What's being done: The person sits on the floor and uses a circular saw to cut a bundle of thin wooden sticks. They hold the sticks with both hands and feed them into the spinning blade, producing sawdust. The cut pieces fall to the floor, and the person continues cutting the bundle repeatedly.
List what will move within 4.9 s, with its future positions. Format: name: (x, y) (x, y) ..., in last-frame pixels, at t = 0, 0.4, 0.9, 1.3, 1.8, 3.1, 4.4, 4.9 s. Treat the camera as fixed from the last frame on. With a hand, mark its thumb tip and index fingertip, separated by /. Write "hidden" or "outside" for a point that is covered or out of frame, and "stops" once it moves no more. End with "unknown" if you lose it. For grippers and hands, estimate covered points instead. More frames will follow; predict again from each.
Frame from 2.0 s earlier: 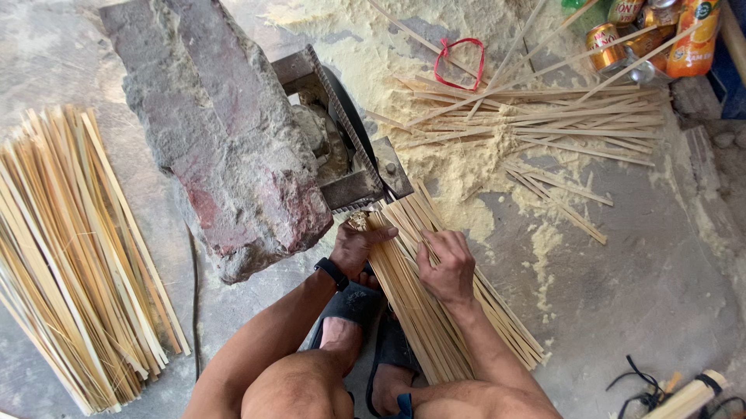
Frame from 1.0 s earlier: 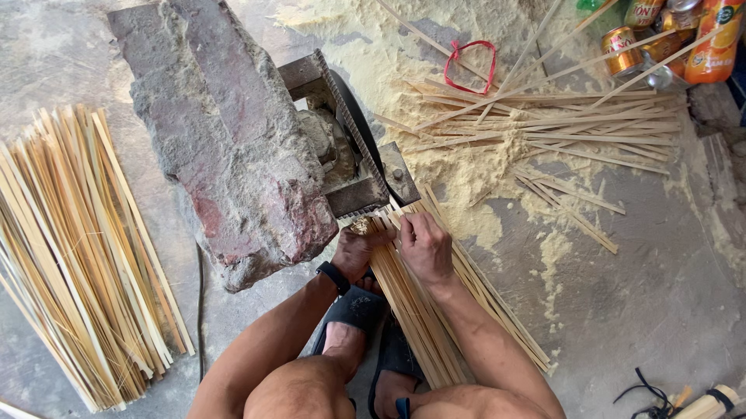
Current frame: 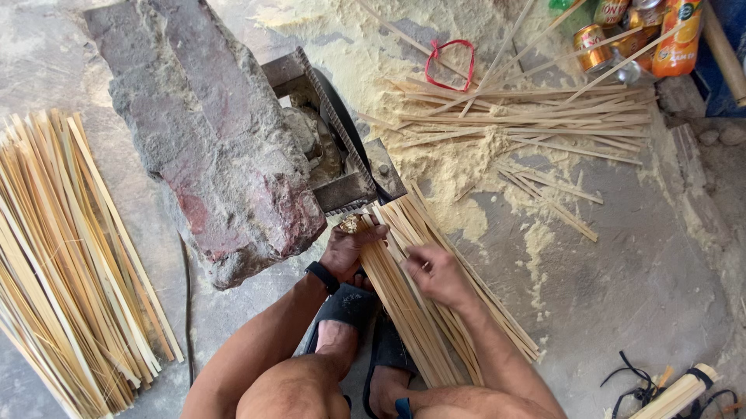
right hand: (406, 262)/(407, 252) (406, 238)/(405, 227) (419, 250)/(423, 237) (410, 236)/(407, 230) (409, 243)/(403, 243) (405, 267)/(404, 257) (398, 225)/(397, 217) (408, 262)/(410, 254)

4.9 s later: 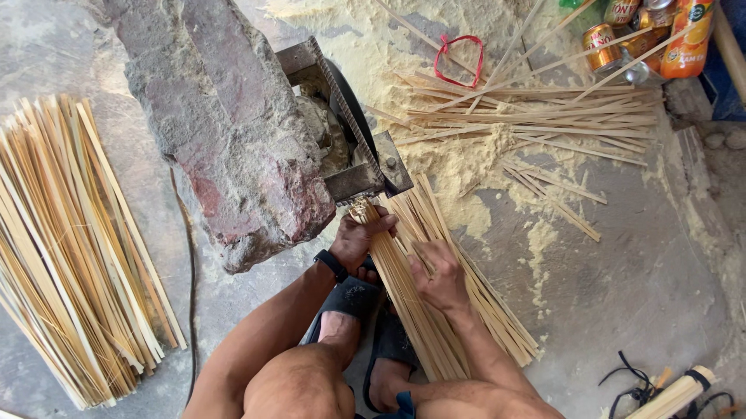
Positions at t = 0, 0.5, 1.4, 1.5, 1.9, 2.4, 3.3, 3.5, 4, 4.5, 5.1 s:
right hand: (415, 255)/(416, 247) (404, 217)/(402, 209) (404, 223)/(403, 215) (416, 235)/(413, 227) (408, 255)/(408, 248) (403, 219)/(403, 215) (398, 213)/(397, 208) (408, 223)/(406, 220) (411, 233)/(410, 227) (420, 241)/(422, 230) (397, 212)/(397, 206)

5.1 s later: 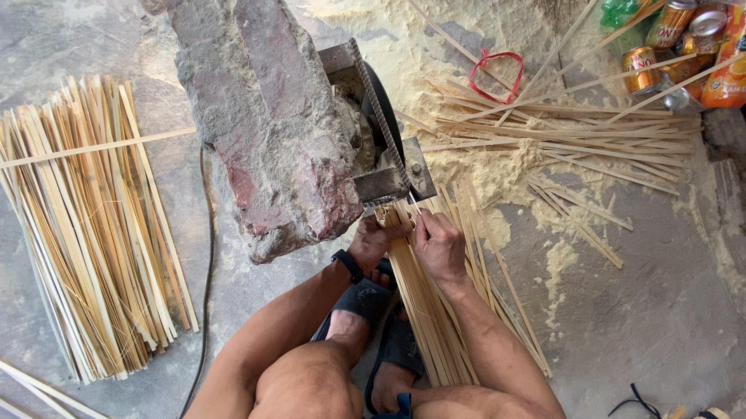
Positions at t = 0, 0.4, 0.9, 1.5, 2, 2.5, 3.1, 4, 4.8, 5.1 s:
right hand: (419, 218)/(419, 212) (436, 262)/(435, 252) (421, 219)/(421, 213) (431, 240)/(431, 232) (438, 249)/(442, 238) (428, 221)/(428, 212) (426, 266)/(427, 258) (422, 219)/(421, 218) (424, 222)/(424, 215) (442, 243)/(443, 233)

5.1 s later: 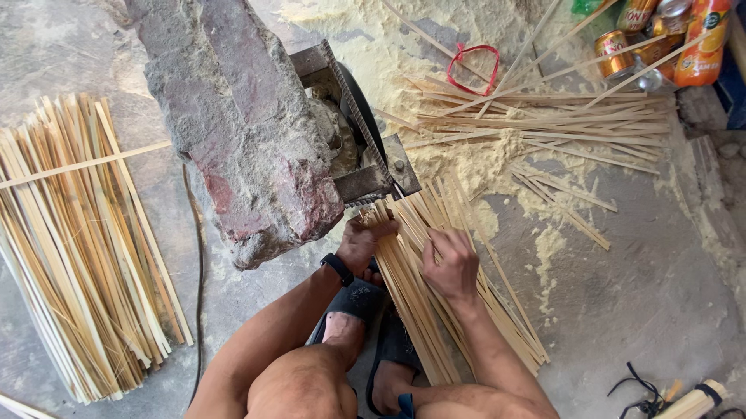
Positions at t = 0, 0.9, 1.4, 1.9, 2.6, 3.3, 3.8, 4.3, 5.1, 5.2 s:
right hand: (428, 237)/(429, 227) (425, 243)/(429, 232) (411, 216)/(409, 209) (423, 255)/(421, 247) (426, 249)/(431, 235) (406, 210)/(407, 204) (423, 238)/(419, 232) (423, 231)/(422, 228) (415, 223)/(412, 220) (431, 238)/(429, 233)

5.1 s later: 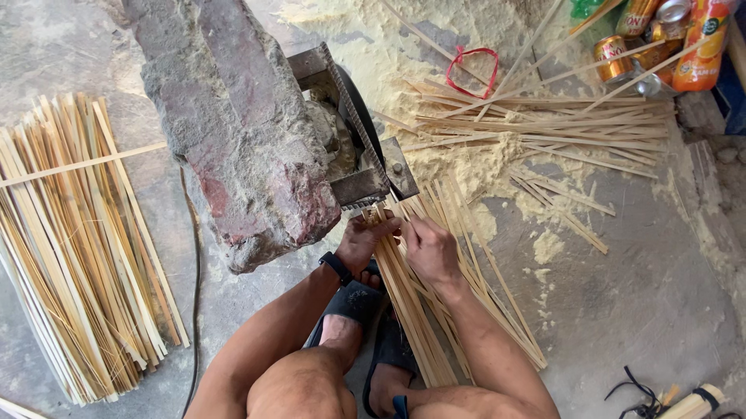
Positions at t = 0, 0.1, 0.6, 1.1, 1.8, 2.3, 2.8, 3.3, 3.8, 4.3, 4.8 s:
left hand: (395, 223)/(394, 221) (397, 227)/(396, 224) (397, 236)/(401, 228) (404, 236)/(396, 231) (394, 226)/(391, 223) (397, 232)/(401, 219) (398, 229)/(395, 225) (395, 236)/(395, 225) (399, 233)/(398, 228) (395, 225)/(396, 225) (401, 230)/(400, 223)
right hand: (411, 227)/(409, 224) (428, 243)/(426, 238) (414, 233)/(413, 227) (417, 263)/(422, 251) (406, 217)/(404, 214) (416, 241)/(415, 235) (424, 241)/(429, 231) (409, 219)/(406, 216) (414, 263)/(415, 252) (404, 215)/(405, 206) (421, 253)/(418, 246)

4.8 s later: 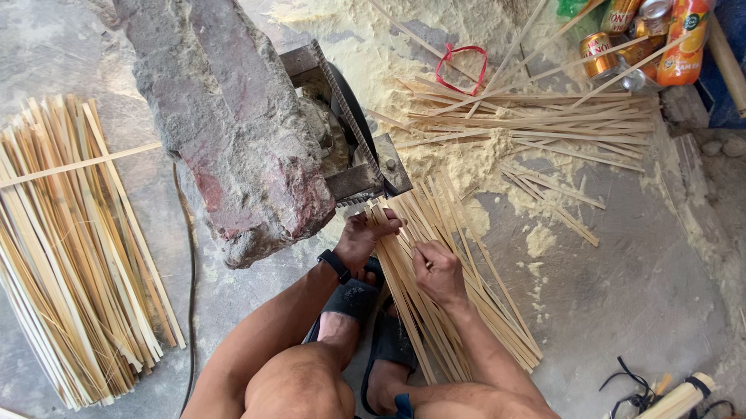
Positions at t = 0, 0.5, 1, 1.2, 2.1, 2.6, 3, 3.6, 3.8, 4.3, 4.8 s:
left hand: (395, 224)/(394, 218) (388, 224)/(387, 220) (394, 227)/(391, 219) (386, 228)/(389, 215) (388, 233)/(390, 219) (393, 229)/(394, 222) (383, 222)/(386, 211) (386, 220)/(386, 215) (392, 222)/(389, 220) (380, 236)/(384, 219) (393, 230)/(393, 226)
right hand: (415, 247)/(412, 241) (402, 218)/(401, 215) (410, 254)/(407, 248) (409, 226)/(407, 223) (405, 217)/(403, 219) (410, 251)/(412, 242) (406, 225)/(404, 220) (426, 244)/(421, 241) (417, 262)/(416, 253) (398, 211)/(397, 208) (412, 258)/(409, 252)

